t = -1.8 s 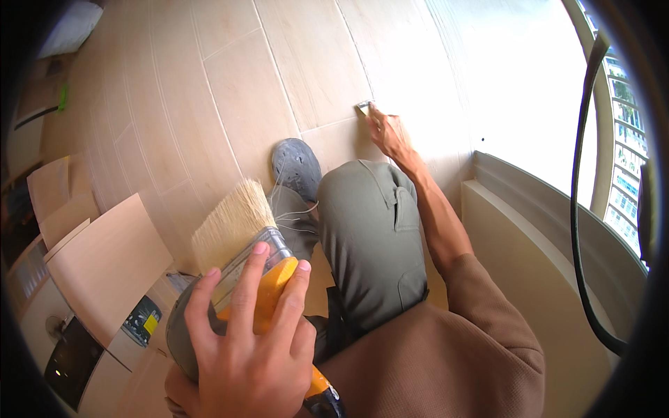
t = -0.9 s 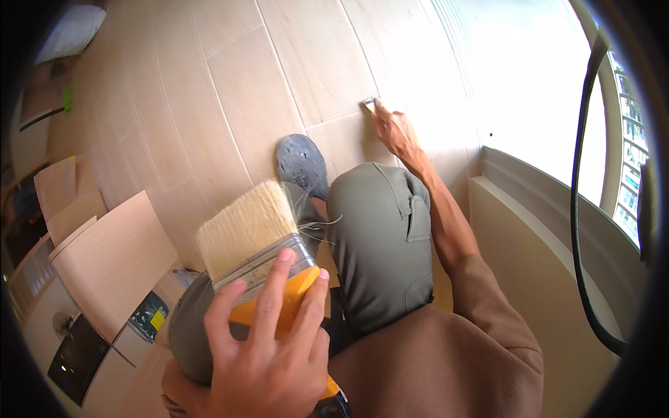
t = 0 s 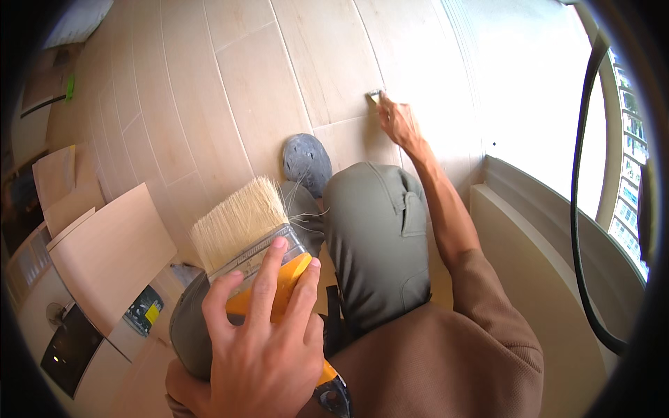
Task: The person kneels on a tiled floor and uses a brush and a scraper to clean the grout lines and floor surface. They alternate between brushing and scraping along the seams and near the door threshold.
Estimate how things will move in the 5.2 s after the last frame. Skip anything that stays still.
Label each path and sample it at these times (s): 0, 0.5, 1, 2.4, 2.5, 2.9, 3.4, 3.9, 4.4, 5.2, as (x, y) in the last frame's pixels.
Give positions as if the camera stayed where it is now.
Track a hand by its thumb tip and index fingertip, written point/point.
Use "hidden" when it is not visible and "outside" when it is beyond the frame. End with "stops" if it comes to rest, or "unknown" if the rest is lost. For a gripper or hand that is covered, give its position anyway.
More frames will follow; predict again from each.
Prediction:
wide paintbrush with yellow handle: (264, 280) (268, 282) (266, 282) (241, 279) (237, 274) (236, 266) (236, 258) (220, 247) (215, 247) (202, 211)
small scraper with wooden handle: (378, 101) (380, 107) (379, 100) (368, 58) (370, 63) (367, 59) (367, 48) (362, 37) (361, 37) (351, 9)
left hand: (299, 323)/(290, 320) (277, 323)/(267, 317) (307, 328)/(298, 324) (277, 326)/(273, 317) (273, 320)/(269, 311) (267, 309)/(261, 297) (260, 298)/(260, 273) (264, 291)/(257, 275) (255, 286)/(251, 278) (231, 247)/(235, 222)
right hand: (383, 110)/(383, 95) (383, 113)/(384, 100) (381, 105)/(382, 93) (369, 63)/(371, 52) (371, 66)/(373, 58) (367, 58)/(369, 48) (368, 51)/(370, 46) (364, 44)/(368, 35) (359, 32)/(362, 30) (351, 11)/(354, 11)

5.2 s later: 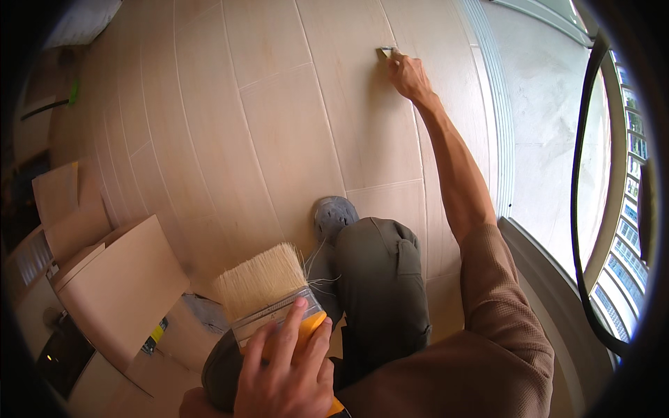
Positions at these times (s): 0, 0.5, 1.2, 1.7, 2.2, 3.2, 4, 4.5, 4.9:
wide paintbrush with yellow handle: (284, 328) (304, 319) (453, 319) outside (428, 101) (416, 83) (438, 191) (421, 168) (416, 147)
small scraper with wooden handle: (389, 56) (425, 136) (494, 174) stops
left hand: (321, 360)/(319, 338) (323, 364)/(323, 354) (438, 357)/(479, 341) (381, 397)/(402, 366) (343, 379)/(359, 339) (369, 372)/(398, 332) (376, 363)/(396, 328) (375, 355)/(394, 318) (375, 342)/(389, 299)
right hand: (389, 60)/(391, 58) (431, 136)/(437, 121) (425, 290)/(447, 264) (407, 5)/outside (441, 98)/(430, 89) (418, 95)/(421, 89) (450, 195)/(436, 178) (425, 183)/(424, 156) (413, 161)/(419, 136)

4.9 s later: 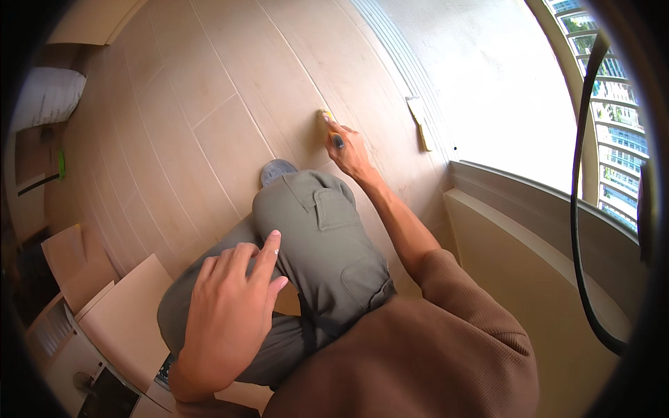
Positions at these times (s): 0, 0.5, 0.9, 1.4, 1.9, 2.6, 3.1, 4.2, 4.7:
wide paintbrush with yellow handle: (331, 126) (355, 204) (397, 191) (383, 186) (375, 192) (395, 228) (397, 197) (176, 206) (215, 201)
left hand: (278, 281)/(274, 236) (274, 282)/(276, 234) (265, 270)/(264, 221) (277, 281)/(281, 229) (269, 275)/(268, 225) (267, 265)/(271, 214) (275, 271)/(279, 219) (262, 211)/(245, 173) (240, 231)/(234, 214)
right hand: (334, 140)/(330, 117) (339, 200)/(332, 182) (388, 198)/(386, 180) (383, 194)/(378, 178) (377, 199)/(370, 182) (393, 236)/(388, 225) (394, 203)/(385, 190) (253, 215)/(236, 184) (411, 132)/(416, 113)

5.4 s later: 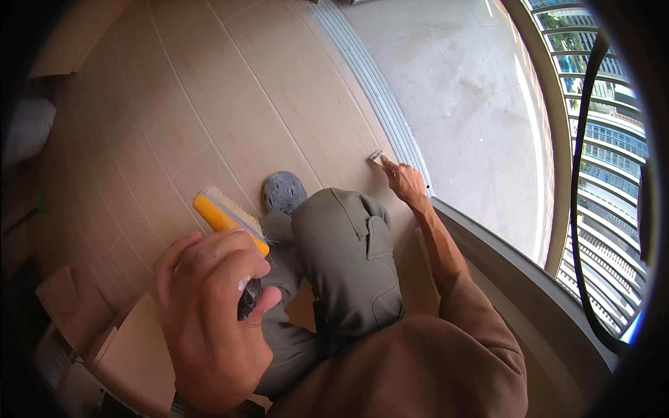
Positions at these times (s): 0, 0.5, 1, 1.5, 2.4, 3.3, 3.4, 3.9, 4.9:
wide paintbrush with yellow handle: (230, 227) (239, 186) (281, 192) (248, 196) (251, 182) (183, 217) (184, 222) (124, 184) hidden
small scraper with wooden handle: (382, 163) (383, 164) (372, 148) (370, 140) (384, 167) (392, 181) (392, 179) (381, 159) (386, 171)
left hand: (264, 289)/(246, 269) (253, 267)/(221, 232) (298, 296)/(273, 252) (263, 313)/(230, 263) (257, 280)/(226, 246) (226, 279)/(207, 271) (230, 288)/(216, 282) (183, 224)/(177, 207) unknown
right hand: (386, 168)/(383, 158) (387, 172)/(383, 158) (380, 164)/(377, 148) (379, 159)/(376, 144) (388, 180)/(388, 166) (397, 188)/(393, 171) (400, 190)/(397, 174) (386, 166)/(385, 152) (389, 178)/(388, 163)

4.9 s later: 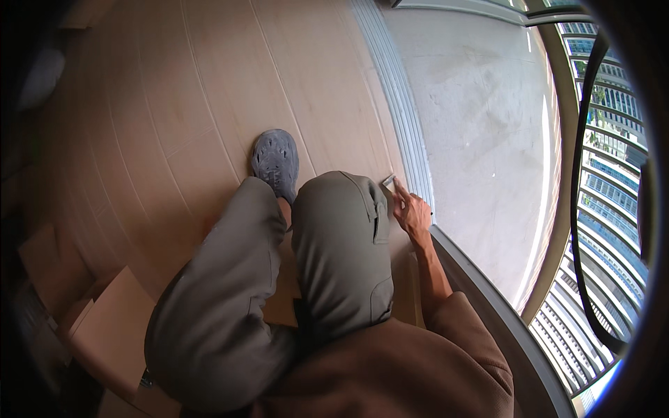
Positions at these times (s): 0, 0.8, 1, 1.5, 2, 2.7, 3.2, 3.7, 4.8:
small scraper with wooden handle: (393, 187) (394, 194) (392, 183) (391, 174) (389, 173) (389, 166) (391, 176) (392, 176) (377, 111)
right hand: (395, 195)/(397, 179) (394, 199)/(397, 181) (393, 190)/(396, 174) (393, 181)/(395, 166) (389, 178)/(389, 160) (390, 169)/(391, 153) (394, 191)/(395, 173) (389, 175)/(394, 160) (380, 119)/(380, 106)

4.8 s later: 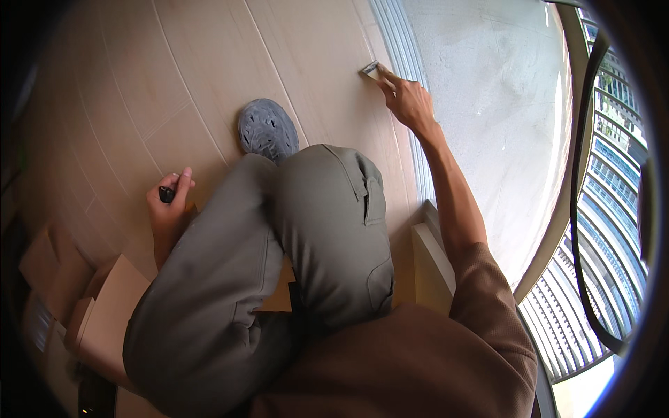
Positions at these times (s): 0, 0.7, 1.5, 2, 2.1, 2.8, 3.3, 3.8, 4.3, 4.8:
small scraper with wooden handle: (376, 76) (368, 83) (354, 69) (358, 78) (354, 64) (352, 52) (474, 5) (458, 5) (493, 12) (458, 28)
right hand: (379, 84)/(379, 70) (373, 94)/(370, 70) (360, 92)/(362, 68) (355, 79)/(358, 59) (353, 69)/(355, 48) (351, 53)/(356, 36) (495, 8)/outside outside/(429, 3) (531, 23)/(500, 26) (473, 18)/(412, 14)

